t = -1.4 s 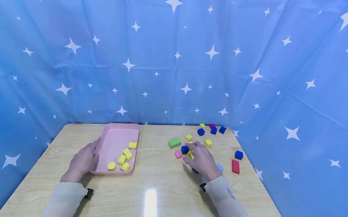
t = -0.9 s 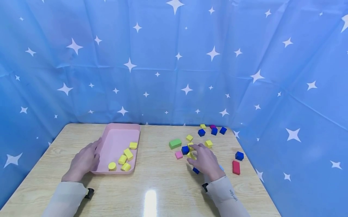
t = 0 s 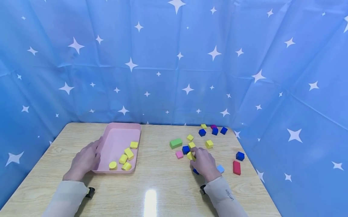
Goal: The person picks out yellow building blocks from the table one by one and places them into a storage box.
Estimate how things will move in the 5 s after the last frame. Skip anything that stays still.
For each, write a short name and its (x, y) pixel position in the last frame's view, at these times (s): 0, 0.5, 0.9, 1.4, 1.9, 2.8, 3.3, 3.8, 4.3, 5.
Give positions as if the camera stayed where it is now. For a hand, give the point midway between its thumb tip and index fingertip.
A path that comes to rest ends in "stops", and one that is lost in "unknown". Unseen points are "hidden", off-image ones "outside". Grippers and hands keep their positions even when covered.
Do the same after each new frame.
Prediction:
yellow arch block: (192, 157) (192, 157) (192, 156) (191, 154) (189, 154) (180, 154) (170, 155) (158, 154) (144, 150) (124, 148)
right hand: (196, 157) (196, 157) (195, 156) (195, 155) (192, 155) (181, 155) (173, 156) (161, 154) (147, 151) (128, 149)

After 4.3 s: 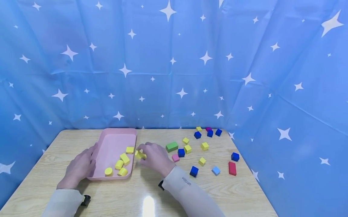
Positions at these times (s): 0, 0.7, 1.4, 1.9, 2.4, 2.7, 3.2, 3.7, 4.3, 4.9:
yellow arch block: (140, 155) (120, 153) (106, 153) (103, 155) (105, 158) (108, 159) stops
right hand: (143, 155) (123, 154) (109, 156) (107, 159) (108, 154) (111, 152) (117, 151) (124, 149) (138, 148) (149, 149)

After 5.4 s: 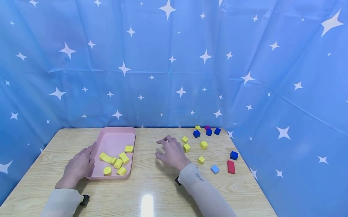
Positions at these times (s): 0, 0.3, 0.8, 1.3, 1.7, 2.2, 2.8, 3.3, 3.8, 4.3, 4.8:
yellow cube block: (187, 148) (187, 148) (187, 148) (187, 148) (187, 148) (187, 147) (187, 147) (187, 146) (183, 143) (175, 143) (161, 143)
right hand: (160, 148) (167, 148) (178, 148) (186, 150) (189, 149) (187, 148) (188, 149) (189, 147) (186, 144) (177, 143) (162, 144)

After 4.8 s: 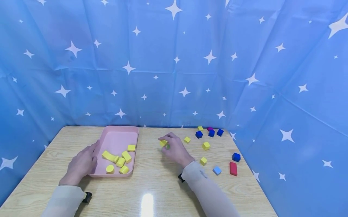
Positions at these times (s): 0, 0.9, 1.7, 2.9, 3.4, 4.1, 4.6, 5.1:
yellow cube block: (164, 143) (134, 143) (118, 145) (118, 151) stops
right hand: (165, 144) (134, 144) (118, 149) (126, 144) (141, 139) (162, 135) (176, 133) (184, 135)

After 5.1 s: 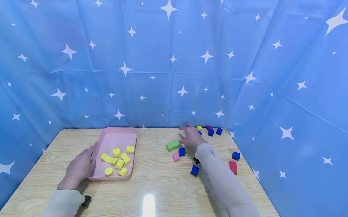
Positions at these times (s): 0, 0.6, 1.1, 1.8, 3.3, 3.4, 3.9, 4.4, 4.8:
small yellow cube block: hidden (185, 138) (185, 138) (181, 136) (152, 136) (149, 137) (135, 139) (128, 139) (130, 143)
right hand: (183, 135) (185, 140) (186, 140) (180, 137) (152, 137) (150, 138) (136, 141) (129, 142) (130, 140)

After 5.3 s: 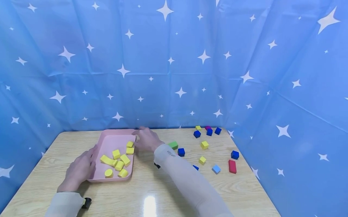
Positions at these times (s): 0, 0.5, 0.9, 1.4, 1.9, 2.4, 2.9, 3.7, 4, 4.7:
small yellow cube block: (202, 160) (202, 160) (202, 160) (202, 160) (202, 160) (202, 160) (202, 159) (199, 155) (194, 154) (173, 148)
right hand: (137, 139) (150, 137) (161, 139) (177, 141) (192, 148) (200, 158) (202, 161) (198, 156) (193, 155) (173, 150)

